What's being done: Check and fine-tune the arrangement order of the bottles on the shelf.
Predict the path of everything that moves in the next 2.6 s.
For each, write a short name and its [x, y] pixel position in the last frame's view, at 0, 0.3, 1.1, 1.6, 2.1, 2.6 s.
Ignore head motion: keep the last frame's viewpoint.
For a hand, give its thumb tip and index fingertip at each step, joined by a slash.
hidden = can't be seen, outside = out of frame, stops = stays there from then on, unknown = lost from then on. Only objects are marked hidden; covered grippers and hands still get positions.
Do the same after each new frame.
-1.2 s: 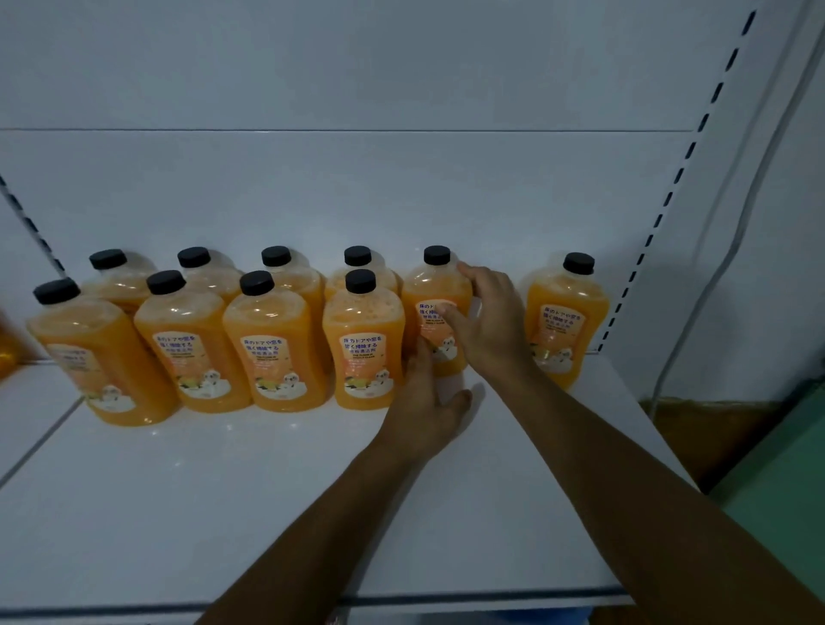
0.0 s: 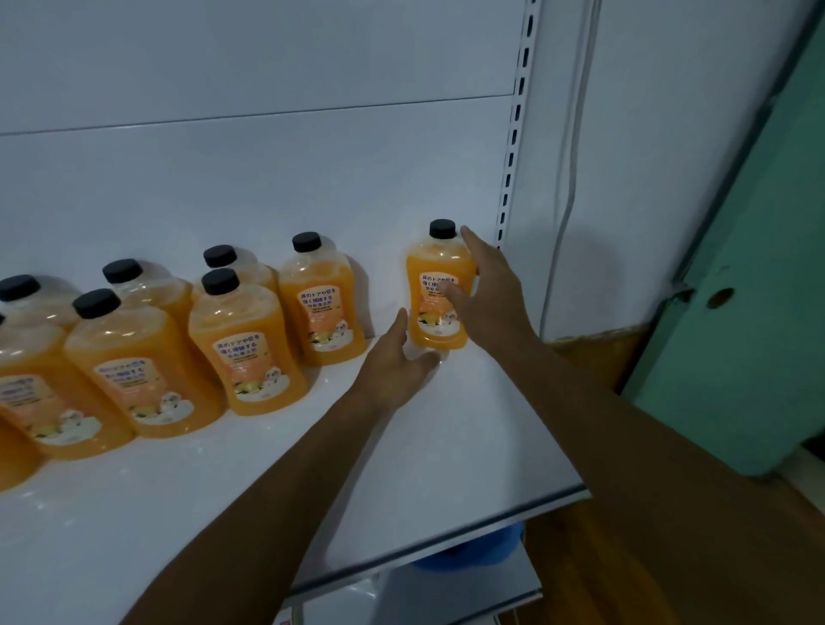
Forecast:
orange bottle with black cap: [440, 289] [438, 293] [335, 335] [328, 330] stops
left hand: [440, 346]/[425, 304] [442, 350]/[432, 310] [335, 369]/[323, 329] [342, 385]/[313, 328] [312, 395]/[298, 338] [305, 406]/[292, 341]
right hand: [443, 281]/[467, 229] [442, 285]/[458, 243] [346, 314]/[354, 276] [338, 311]/[342, 267] [333, 319]/[338, 267] [324, 330]/[340, 262]

